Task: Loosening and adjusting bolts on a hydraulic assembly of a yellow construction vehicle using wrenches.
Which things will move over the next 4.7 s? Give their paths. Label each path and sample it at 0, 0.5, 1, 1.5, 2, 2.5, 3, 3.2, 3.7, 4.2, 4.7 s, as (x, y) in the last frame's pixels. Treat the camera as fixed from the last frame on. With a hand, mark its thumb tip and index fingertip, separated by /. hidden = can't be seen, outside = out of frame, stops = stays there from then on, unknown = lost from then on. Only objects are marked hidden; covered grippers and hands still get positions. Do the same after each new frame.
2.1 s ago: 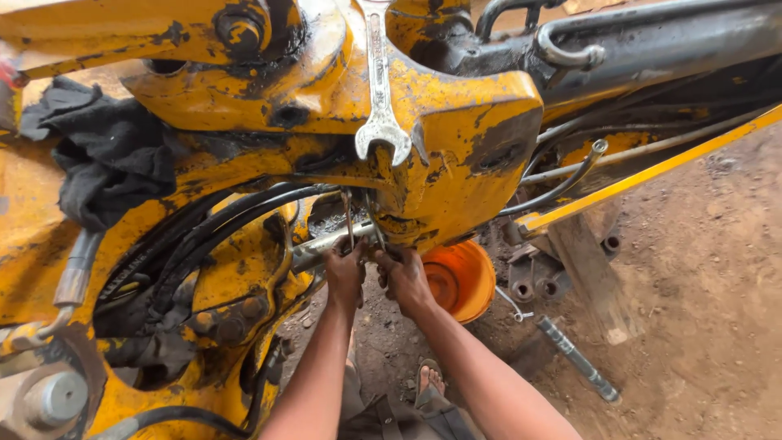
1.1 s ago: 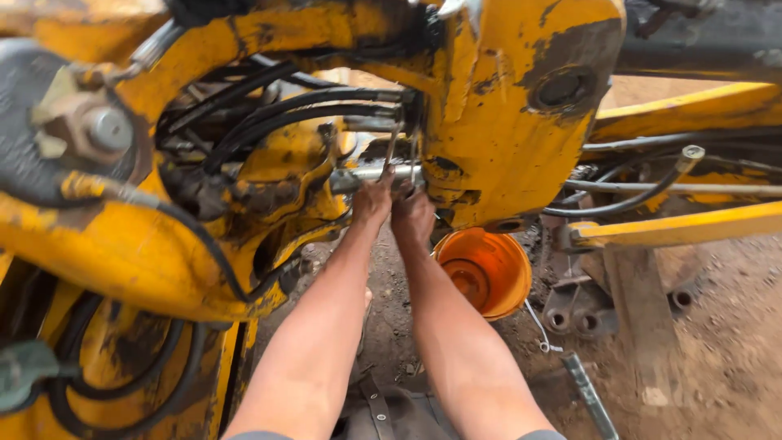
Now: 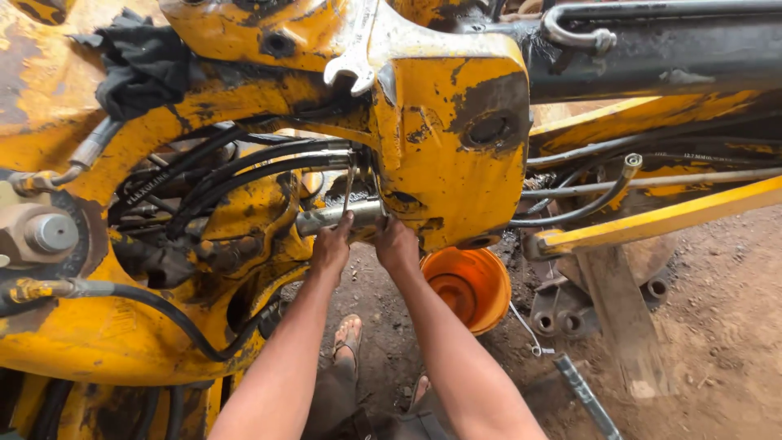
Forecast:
open-end wrench with reddish shank: (348, 193) (350, 193) (350, 190) (347, 192) (351, 199) (358, 210) (366, 213) (364, 212) (362, 218) (351, 218) (363, 207)
dark steel open-end wrench: (380, 198) (381, 203) (378, 194) (377, 200) (382, 198) (391, 206) (396, 208) (397, 208) (399, 217) (398, 223) (386, 214)
left hand: (350, 213)/(343, 247) (348, 213)/(337, 243) (348, 211)/(336, 241) (356, 213)/(340, 241) (371, 231)/(352, 237) (370, 241)/(358, 237) (378, 254)/(364, 248) (376, 250)/(361, 246) (372, 254)/(361, 245) (356, 262)/(344, 260) (374, 249)/(370, 248)
right hand: (379, 215)/(386, 224) (380, 225)/(381, 242) (376, 207)/(374, 228) (371, 225)/(379, 232) (372, 238)/(379, 242) (380, 244)/(391, 239) (384, 247)/(393, 247) (386, 245)/(393, 248) (387, 252)/(396, 253) (388, 261)/(396, 261) (377, 249)/(383, 254)

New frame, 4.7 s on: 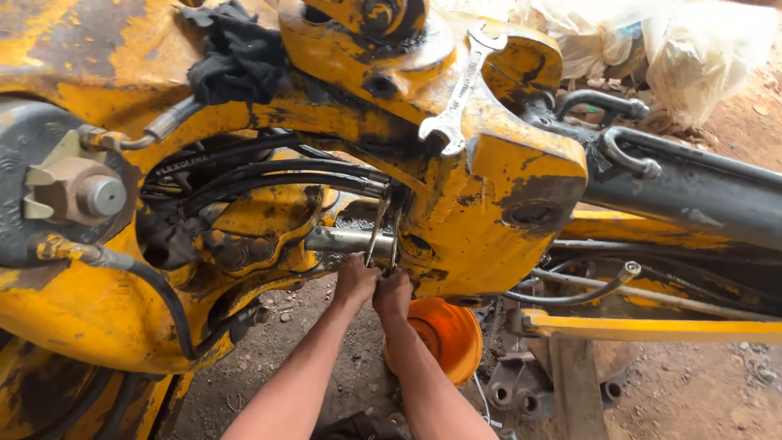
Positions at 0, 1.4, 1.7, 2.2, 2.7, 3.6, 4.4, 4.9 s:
open-end wrench with reddish shank: (375, 233) (394, 242) (387, 247) (371, 233) (369, 249) (362, 259) (360, 277) (368, 268)
dark steel open-end wrench: (395, 244) (409, 245) (411, 262) (415, 271) (398, 263) (422, 303) (399, 292) (421, 287)
left hand: (376, 273)/(372, 271) (408, 283)/(398, 281) (400, 285)/(385, 282) (374, 274)/(350, 261) (356, 286)/(344, 271) (341, 297)/(337, 295) (369, 312)/(349, 317) (366, 302)/(356, 309)
right hand: (379, 273)/(383, 279) (393, 268)/(404, 268) (404, 280)/(406, 299) (408, 293)/(407, 313) (388, 283)/(380, 288) (407, 323)/(412, 330) (385, 287)/(390, 294) (406, 288)/(411, 290)

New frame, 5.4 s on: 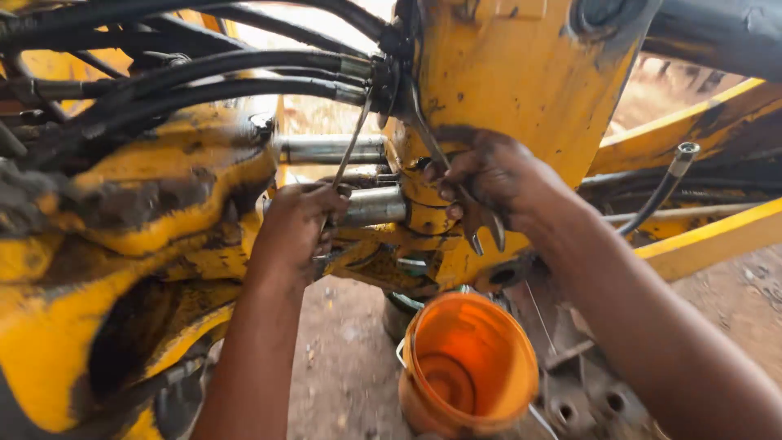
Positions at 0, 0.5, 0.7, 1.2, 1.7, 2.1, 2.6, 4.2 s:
open-end wrench with reddish shank: (347, 156) (350, 153) (356, 152) (327, 148) (345, 52) (339, 32) (319, 27) (331, 30)
dark steel open-end wrench: (440, 161) (442, 178) (445, 161) (447, 157) (449, 151) (443, 154) (434, 207) (408, 179)
left hand: (341, 198)/(339, 207) (344, 172)/(348, 174) (355, 181)/(357, 184) (331, 177)/(333, 185) (343, 99)/(322, 67) (336, 70)/(326, 62) (335, 64)/(310, 56) (333, 72)/(317, 54)
right hand: (449, 170)/(430, 136) (452, 208)/(437, 161) (452, 190)/(447, 142) (464, 178)/(452, 144) (462, 173)/(451, 135) (458, 179)/(445, 141) (454, 226)/(432, 190) (425, 180)/(412, 153)

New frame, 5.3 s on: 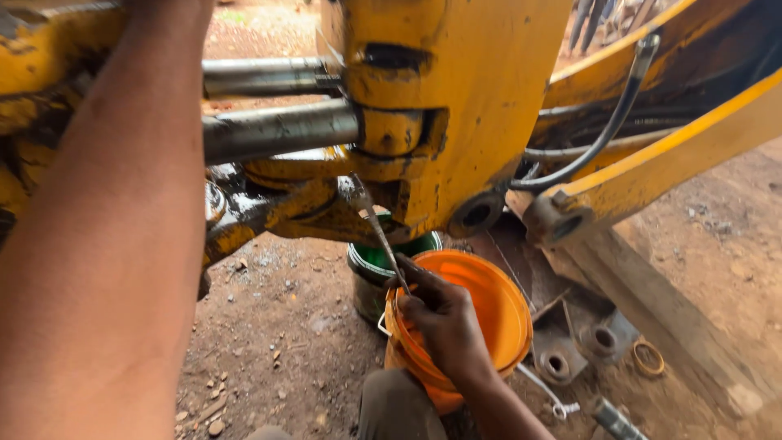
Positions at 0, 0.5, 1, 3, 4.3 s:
dark steel open-end wrench: (385, 244) (400, 275) (414, 284) (412, 278) (311, 91)
right hand: (402, 302)/(389, 273) (419, 309)/(414, 273) (416, 318)/(409, 262) (419, 334)/(419, 288) (313, 127)/(320, 75)

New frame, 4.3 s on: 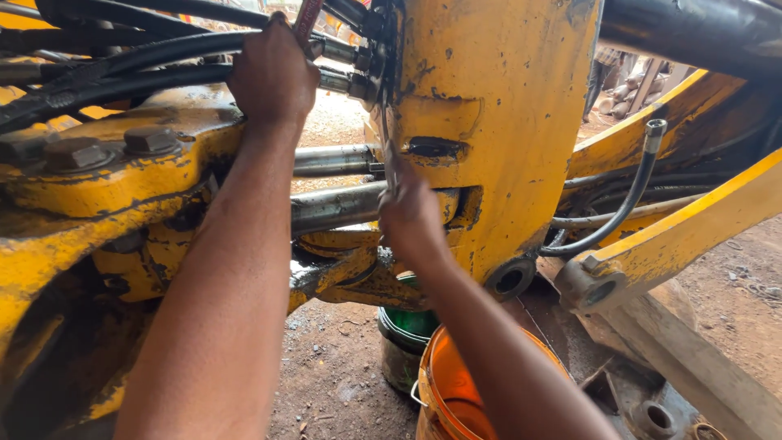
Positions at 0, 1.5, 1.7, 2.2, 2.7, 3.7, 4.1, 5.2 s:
open-end wrench with reddish shank: (305, 21) (257, 93) (250, 48) (246, 3) outside outside outside outside
dark steel open-end wrench: (391, 165) (354, 34) outside outside (329, 21) (341, 32) (371, 1) (382, 28)
left hand: (309, 52)/(289, 34) (276, 111)/(288, 132) (278, 62)/(282, 79) (285, 12)/(313, 53) outside outside (402, 36)/(371, 57) (424, 5)/(387, 26)
right hand: (392, 195)/(398, 151) (346, 21)/(336, 66) outside/(324, 40) outside/(310, 38) (324, 42)/(326, 49) (318, 19)/(337, 92) (329, 8)/(371, 66) outside/(446, 100)

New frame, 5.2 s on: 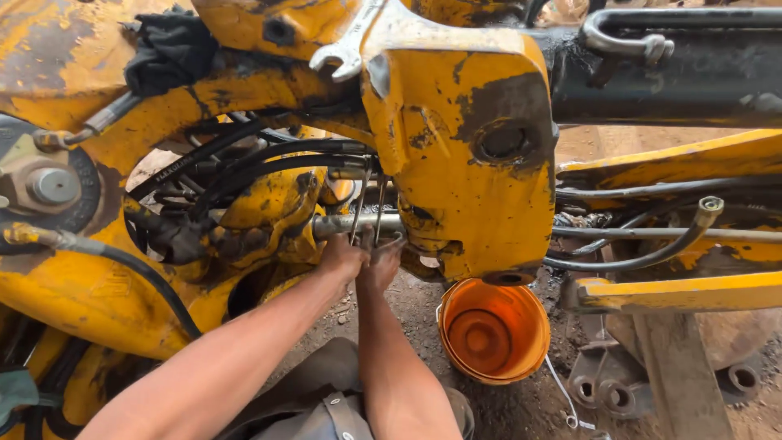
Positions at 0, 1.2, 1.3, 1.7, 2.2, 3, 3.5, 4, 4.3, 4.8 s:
open-end wrench with reddish shank: (358, 210) (357, 205) (357, 207) (354, 201) (357, 215) (326, 234) (313, 280) (314, 244) (339, 242) (345, 254)
left hand: (367, 258)/(364, 250) (367, 249)/(363, 238) (366, 252)/(360, 245) (360, 248)/(348, 239) (359, 253)/(350, 247) (317, 244)/(329, 255) (310, 228)/(314, 241) (309, 234)/(315, 242) (323, 245)/(332, 257) (349, 261)/(347, 270)
right hand: (364, 225)/(404, 236) (362, 223)/(385, 229) (360, 224)/(392, 223) (370, 225)/(396, 221) (375, 230)/(373, 251) (371, 235)/(371, 245) (371, 238)/(372, 252) (385, 248)/(378, 247) (384, 243)/(374, 244) (362, 234)/(360, 246)

